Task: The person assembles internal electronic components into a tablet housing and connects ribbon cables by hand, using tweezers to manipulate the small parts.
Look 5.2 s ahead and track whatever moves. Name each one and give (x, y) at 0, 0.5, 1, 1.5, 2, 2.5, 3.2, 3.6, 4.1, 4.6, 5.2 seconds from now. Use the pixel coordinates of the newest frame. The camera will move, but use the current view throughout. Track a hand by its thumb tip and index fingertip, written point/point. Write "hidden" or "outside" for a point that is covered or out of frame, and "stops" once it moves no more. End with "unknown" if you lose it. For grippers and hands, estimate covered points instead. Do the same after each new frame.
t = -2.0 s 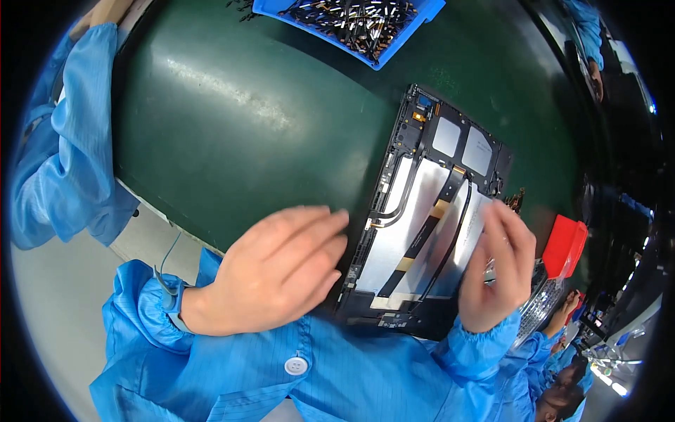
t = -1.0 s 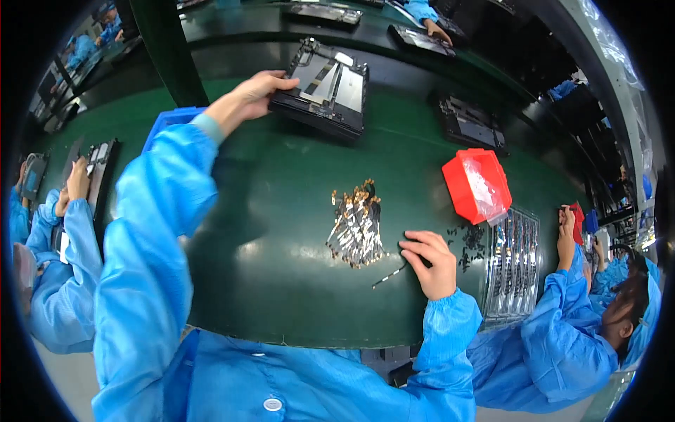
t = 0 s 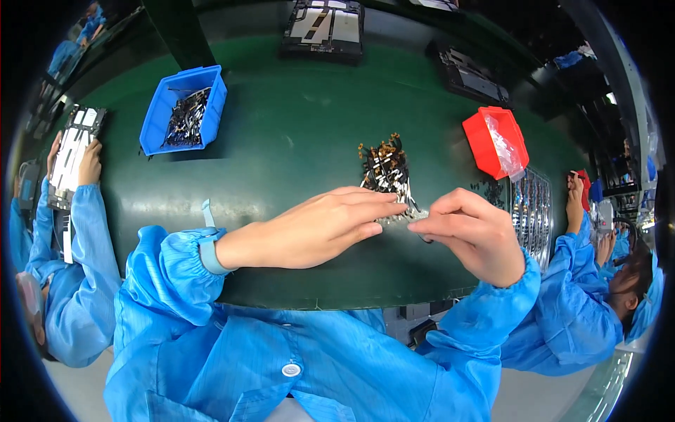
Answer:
open tablet housing with silver battery: (471, 76) (471, 76) (471, 76) (471, 76) (471, 76) (471, 76) (418, 41) (320, 174) (285, 207) stops
curved black ribbon cable: (424, 236) (416, 236) (367, 205) (362, 199) (369, 205) (362, 189) (335, 224) (309, 257) (283, 243) (275, 219) (276, 224)
left hand: (378, 230)/(397, 210) (376, 226)/(393, 214) (357, 205)/(374, 201) (349, 202)/(356, 206) (348, 208)/(353, 204) (344, 194)/(350, 202) (351, 207)/(359, 214) (249, 317)/(270, 312) (242, 281)/(257, 286) (233, 250)/(231, 229) (245, 245)/(244, 230)
right hand: (433, 227)/(418, 215) (427, 217)/(412, 200) (370, 207)/(374, 187) (377, 198)/(379, 185) (470, 161)/(468, 152) (512, 114)/(515, 106) (470, 45)/(466, 57) (360, 103)/(355, 95) (298, 243)/(263, 219) (277, 208)/(270, 197) (273, 215)/(269, 199)

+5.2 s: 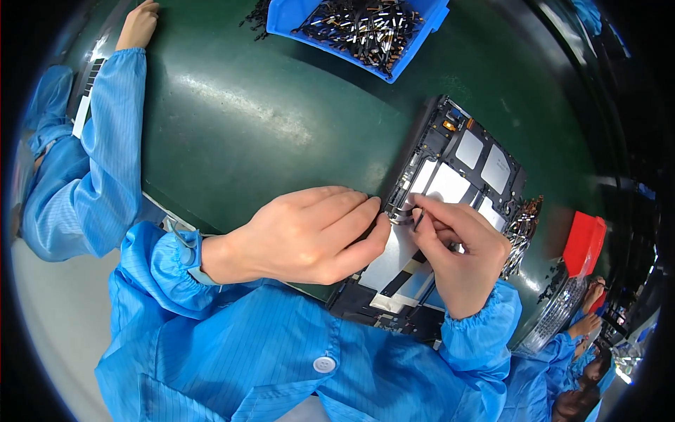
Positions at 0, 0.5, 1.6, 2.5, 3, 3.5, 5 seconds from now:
open tablet housing with silver battery: (430, 216) (430, 216) (430, 216) (430, 216) (441, 219) (467, 240) (572, 99)
curved black ribbon cable: (402, 219) (413, 204) (418, 201) (418, 201) (418, 196) (434, 181) hidden
left hand: (363, 236)/(372, 218) (376, 256)/(391, 241) (383, 253)/(393, 238) (384, 250)/(392, 237) (369, 262)/(391, 242) (378, 275)/(352, 172) (497, 198)/(494, 192)
right hand: (416, 219)/(421, 198) (432, 192)/(439, 173) (436, 178)/(446, 170) (439, 178)/(446, 170) (441, 212)/(442, 169) (461, 273)/(505, 230) (542, 281)/(548, 277)

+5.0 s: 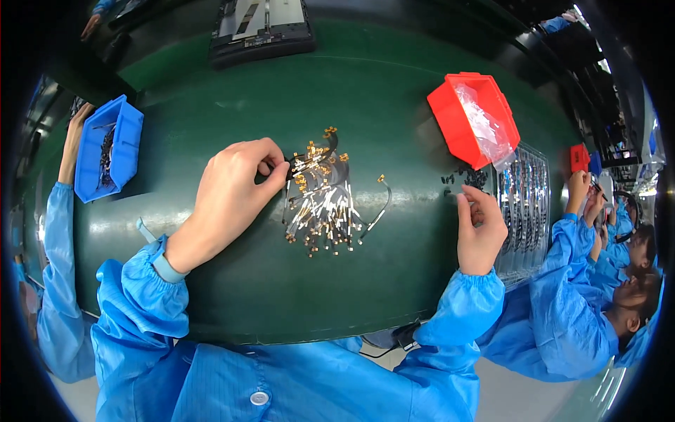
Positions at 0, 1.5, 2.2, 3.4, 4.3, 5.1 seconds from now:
curved black ribbon cable: (287, 190) (357, 260) (361, 262) (365, 263) stops
small black button cap: hidden (430, 215) (420, 238) (396, 253) (391, 254) hidden
left hand: (281, 169)/(274, 167) (342, 296)/(343, 282) (349, 299)/(347, 285) (345, 296)/(352, 284) stops
right hand: (458, 198)/(462, 187) (436, 225)/(441, 214) (432, 242)/(436, 226) (401, 259)/(401, 248) (392, 260)/(396, 246) (384, 277)/(371, 254)

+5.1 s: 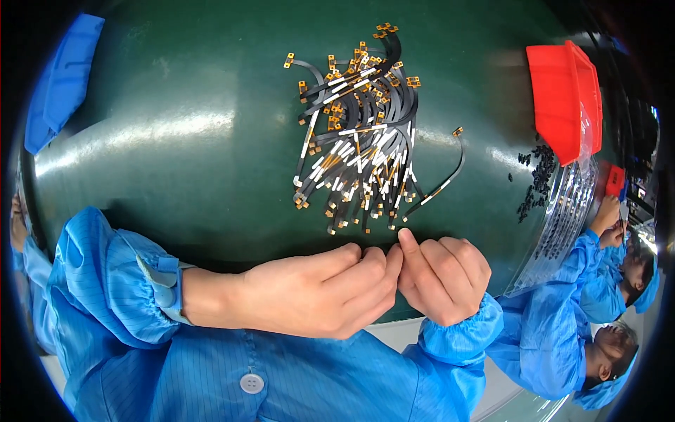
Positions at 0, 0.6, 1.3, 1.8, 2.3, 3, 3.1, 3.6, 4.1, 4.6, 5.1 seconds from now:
curved black ribbon cable: (400, 243) hidden hidden hidden hidden (370, 259) (381, 245) (206, 179) (85, 129) stops
curved black ribbon cable: (454, 175) (462, 152) (467, 197) (466, 197) (463, 203) (472, 224) (479, 236) (139, 129) (118, 123) stops
pile of ribbon cables with gold tips: (356, 135) (356, 135) (356, 135) (356, 135) (356, 135) (356, 135) (356, 135) (356, 135) (356, 135) (362, 120) (360, 133)
small black button cap: hidden (506, 175) (487, 193) (471, 190) hidden hidden hidden hidden (122, 83) stops
left hand: (363, 285)/(375, 268) (411, 211)/(434, 190) (418, 239)/(439, 223) (424, 257)/(436, 226) (422, 258)/(433, 225) (341, 312)/(350, 280) (340, 300)/(355, 269) (118, 138)/(110, 103) (278, 159)/(312, 88) (391, 246)/(436, 166) (408, 218)/(416, 136)
right hand: (411, 256)/(408, 231) (501, 181)/(508, 177) (479, 201)/(491, 188) (465, 196)/(478, 187) (466, 209)/(470, 193) (502, 210)/(506, 202) (499, 210)/(502, 202) (157, 74)/(156, 69) (501, 152)/(501, 122) (476, 177)/(487, 145) (496, 185)/(509, 174)

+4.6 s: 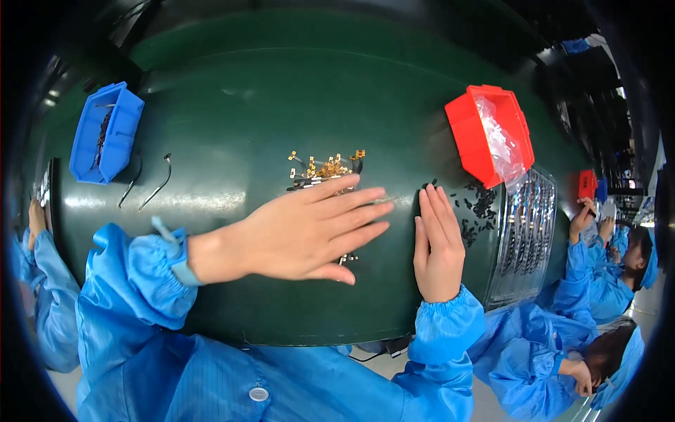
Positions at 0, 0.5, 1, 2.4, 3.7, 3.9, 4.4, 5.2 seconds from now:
small black button cap: hidden (442, 211) (397, 172) (375, 184) stops
small black button cap: hidden hidden hidden (437, 189) (427, 207) (426, 207) (375, 175) (377, 177)
left hand: (353, 277)/(379, 216) (362, 254)/(362, 197) (370, 249)/(360, 186) (365, 274)/(368, 215) stops
right hand: (423, 221)/(426, 194) (443, 224)/(451, 212) (407, 183)/(407, 172) (443, 205)/(447, 191) (432, 223)/(437, 212) (429, 221)/(435, 210) (386, 187)/(387, 174) (461, 193)/(458, 175)

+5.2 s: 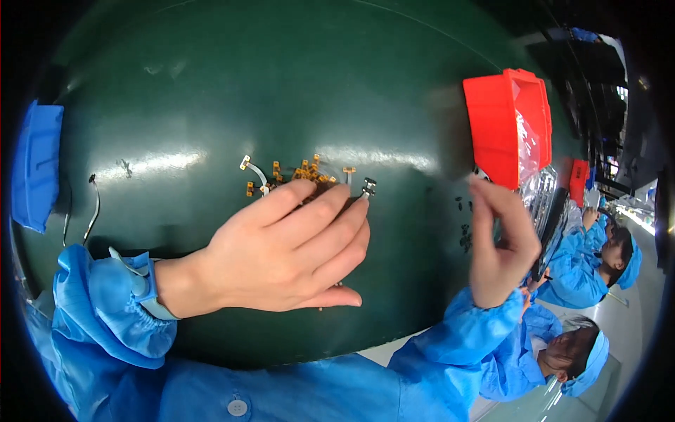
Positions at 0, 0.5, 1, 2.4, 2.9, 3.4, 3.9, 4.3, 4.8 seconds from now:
small black button cap: hidden (431, 179) (426, 187) (360, 170) (354, 163) (348, 155) stops
left hand: (356, 296)/(349, 221) (358, 285)/(343, 203) (361, 288)/(343, 204) (351, 288)/(341, 213) (351, 286)/(340, 215) (347, 283)/(337, 213) (346, 283)/(336, 207) (335, 306)/(339, 232) (339, 306)/(327, 226)
right hand: (472, 195)/(473, 175) (429, 195)/(439, 186) (428, 201)/(433, 187) (374, 182)/(366, 163) (396, 198)/(369, 173) (398, 202)/(380, 169) (474, 222)/(480, 195) (400, 245)/(392, 216) (379, 247)/(361, 212)

